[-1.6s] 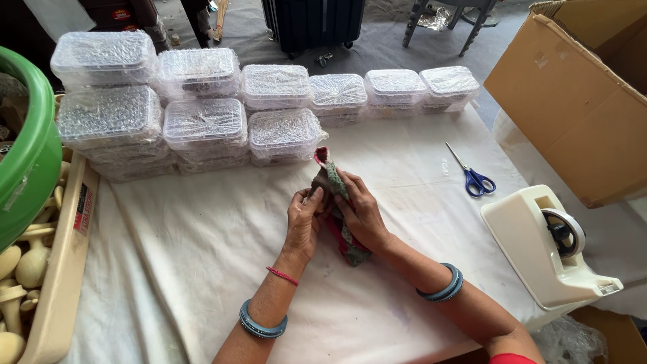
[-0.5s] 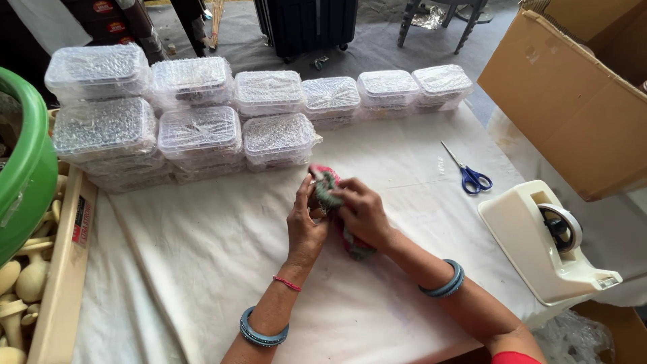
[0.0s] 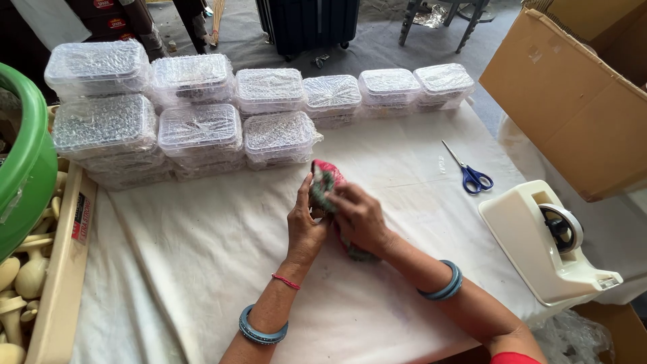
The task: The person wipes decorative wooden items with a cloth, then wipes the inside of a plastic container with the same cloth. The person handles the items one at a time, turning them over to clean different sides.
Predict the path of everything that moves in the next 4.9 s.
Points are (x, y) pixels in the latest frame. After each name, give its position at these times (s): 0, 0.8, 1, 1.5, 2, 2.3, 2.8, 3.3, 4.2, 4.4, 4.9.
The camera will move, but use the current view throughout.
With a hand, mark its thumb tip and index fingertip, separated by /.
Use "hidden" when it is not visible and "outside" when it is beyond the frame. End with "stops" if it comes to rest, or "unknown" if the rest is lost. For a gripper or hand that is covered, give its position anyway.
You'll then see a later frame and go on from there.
red and green patterned cloth: (332, 198) (351, 222) (346, 220) (344, 218) (357, 225) (355, 220) (349, 223) (359, 223) (376, 225) (365, 241) (378, 253)
dark carved wooden printing block: (317, 202) (317, 188) (308, 194) (318, 200) (325, 195) (317, 191) (328, 195) (319, 189) (304, 188) (306, 188) (326, 204)
left hand: (333, 212)/(311, 174) (320, 200)/(294, 172) (310, 195)/(295, 177) (310, 195)/(312, 183) (305, 195)/(309, 189) (315, 197)/(310, 185) (308, 196)/(312, 184) (318, 201)/(307, 179) (315, 199)/(298, 179) (314, 198)/(294, 174) (335, 208)/(303, 170)
right hand: (338, 208)/(328, 192) (335, 197)/(336, 190) (330, 202)/(333, 194) (323, 221)/(325, 187) (338, 200)/(341, 193) (344, 189)/(343, 182) (322, 216)/(332, 179) (349, 187)/(353, 192) (376, 202)/(368, 201) (374, 255)/(365, 240) (341, 216)/(324, 179)

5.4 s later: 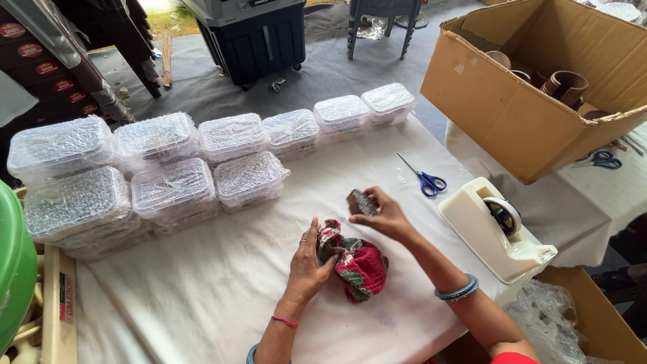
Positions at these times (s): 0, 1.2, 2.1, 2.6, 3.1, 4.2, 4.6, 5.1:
red and green patterned cloth: (353, 262) (321, 241) (321, 241) (321, 241) (321, 241) (321, 241) (330, 232) (322, 244)
dark carved wooden printing block: (362, 204) (385, 199) stops
light leaf-shaped wooden printing block: hidden hidden hidden hidden hidden (89, 229) (286, 239) (303, 242)
left hand: (338, 257)/(311, 214) (245, 269)/(239, 272) outside outside outside (31, 221)/(66, 206) (269, 220)/(282, 217) (287, 223)/(314, 231)
right hand: (350, 222)/(361, 196) (311, 251)/(299, 231) (316, 248)/(306, 223) (320, 246)/(313, 223) (320, 246)/(313, 224) (308, 247)/(300, 228) (322, 219)/(323, 205) (312, 240)/(309, 223)

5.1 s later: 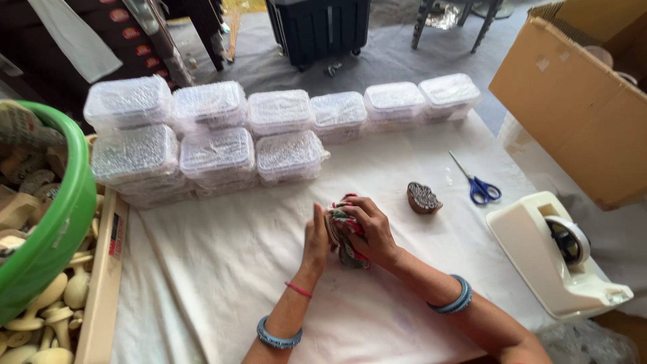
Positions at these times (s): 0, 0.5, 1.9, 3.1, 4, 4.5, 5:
red and green patterned cloth: (350, 233) (337, 238) (322, 236) (347, 242) (327, 236) (335, 248) (345, 250)
light leaf-shaped wooden printing block: (332, 226) (321, 228) (319, 222) (321, 231) (319, 232) (318, 233) (328, 229)
left hand: (318, 204)/(344, 218) (309, 203)/(330, 214) (300, 202)/(312, 217) (306, 203)/(321, 216) (302, 208)/(320, 214) (298, 205)/(324, 211) (317, 208)/(334, 220)
right hand: (341, 226)/(340, 207) (333, 248)/(324, 234) (328, 262)/(309, 253) (338, 224)/(337, 211) (327, 255)/(307, 243) (319, 255)/(321, 209) (330, 247)/(335, 210)

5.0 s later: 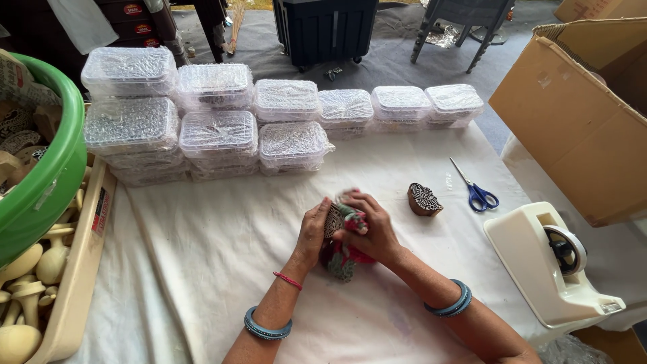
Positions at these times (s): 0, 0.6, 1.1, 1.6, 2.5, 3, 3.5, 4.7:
red and green patterned cloth: (346, 245) (350, 239) (347, 233) (350, 229) (347, 237) (342, 235) (347, 239) (337, 224)
light leaf-shaped wooden printing block: (333, 220) (336, 210) (339, 202) (337, 199) (338, 207) (329, 206) (337, 205) hidden
left hand: (323, 198)/(339, 212) (320, 198)/(337, 197) (333, 207)/(327, 201) (330, 206)/(327, 193) (329, 204)/(334, 196) (332, 206)/(320, 200) (324, 203)/(328, 191) (310, 199)/(327, 184)
right hand: (335, 239)/(344, 201) (349, 212)/(358, 212) (340, 219)/(350, 207) (344, 215)/(352, 188) (340, 226)/(354, 202) (331, 234)/(345, 189) (344, 220)/(353, 207) (324, 243)/(319, 208)

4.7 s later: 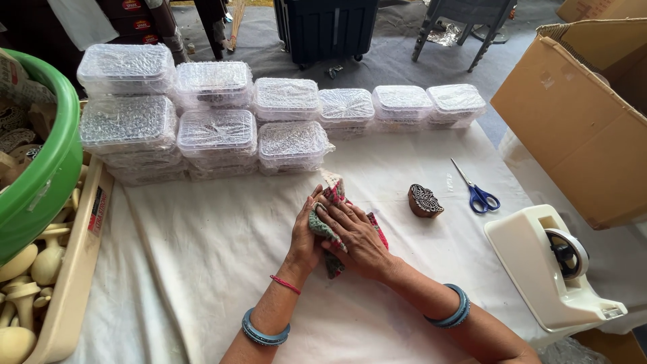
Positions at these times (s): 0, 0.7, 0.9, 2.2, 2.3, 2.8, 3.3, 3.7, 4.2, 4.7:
red and green patterned cloth: (336, 224) (354, 229) (352, 237) (343, 216) (335, 220) (329, 216) (337, 214) (360, 208) (355, 224) (354, 224)
left hand: (308, 199)/(325, 184) (312, 199)/(329, 187) (302, 198)/(315, 183) (326, 202)/(343, 186) (321, 201)/(336, 189) (307, 199)/(323, 185) (312, 198)/(318, 183) (308, 199)/(319, 193) (322, 201)/(337, 197) (330, 203)/(334, 195)
right hand: (323, 244)/(317, 209) (360, 196)/(358, 194) (351, 208)/(356, 184) (350, 226)/(340, 212) (339, 240)/(329, 227) (337, 241)/(327, 230) (343, 230)/(334, 211) (364, 200)/(361, 190) (351, 211)/(348, 202) (343, 219)/(354, 189)

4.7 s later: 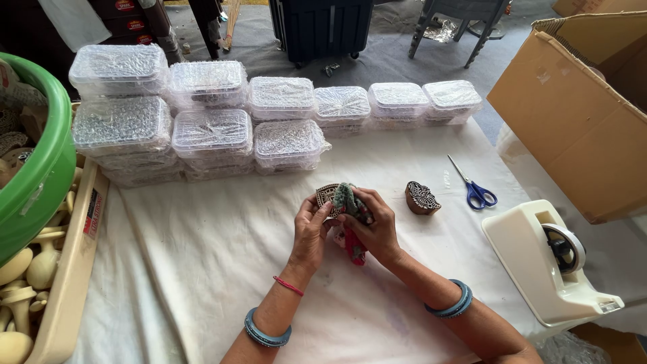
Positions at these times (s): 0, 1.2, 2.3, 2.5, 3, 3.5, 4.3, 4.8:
red and green patterned cloth: (351, 222) (354, 238) (343, 238) (344, 248) (353, 238) (353, 226) (353, 229) (349, 244)
light leaf-shaped wooden printing block: (328, 199) (338, 202) (327, 207) (321, 206) (337, 220) (330, 217) (320, 208) (321, 216)
left hand: (327, 202)/(331, 193) (323, 202)/(333, 179) (317, 198)/(334, 189) (305, 196)/(322, 190) (326, 199)/(344, 193) (317, 199)/(336, 199) (308, 194)/(327, 196) (304, 199)/(325, 201)
right hand: (340, 218)/(351, 187) (345, 211)/(351, 220) (339, 223)/(329, 208) (334, 240)/(320, 227) (350, 213)/(344, 199) (360, 202)/(357, 190) (350, 213)/(348, 203) (342, 225)/(334, 215)

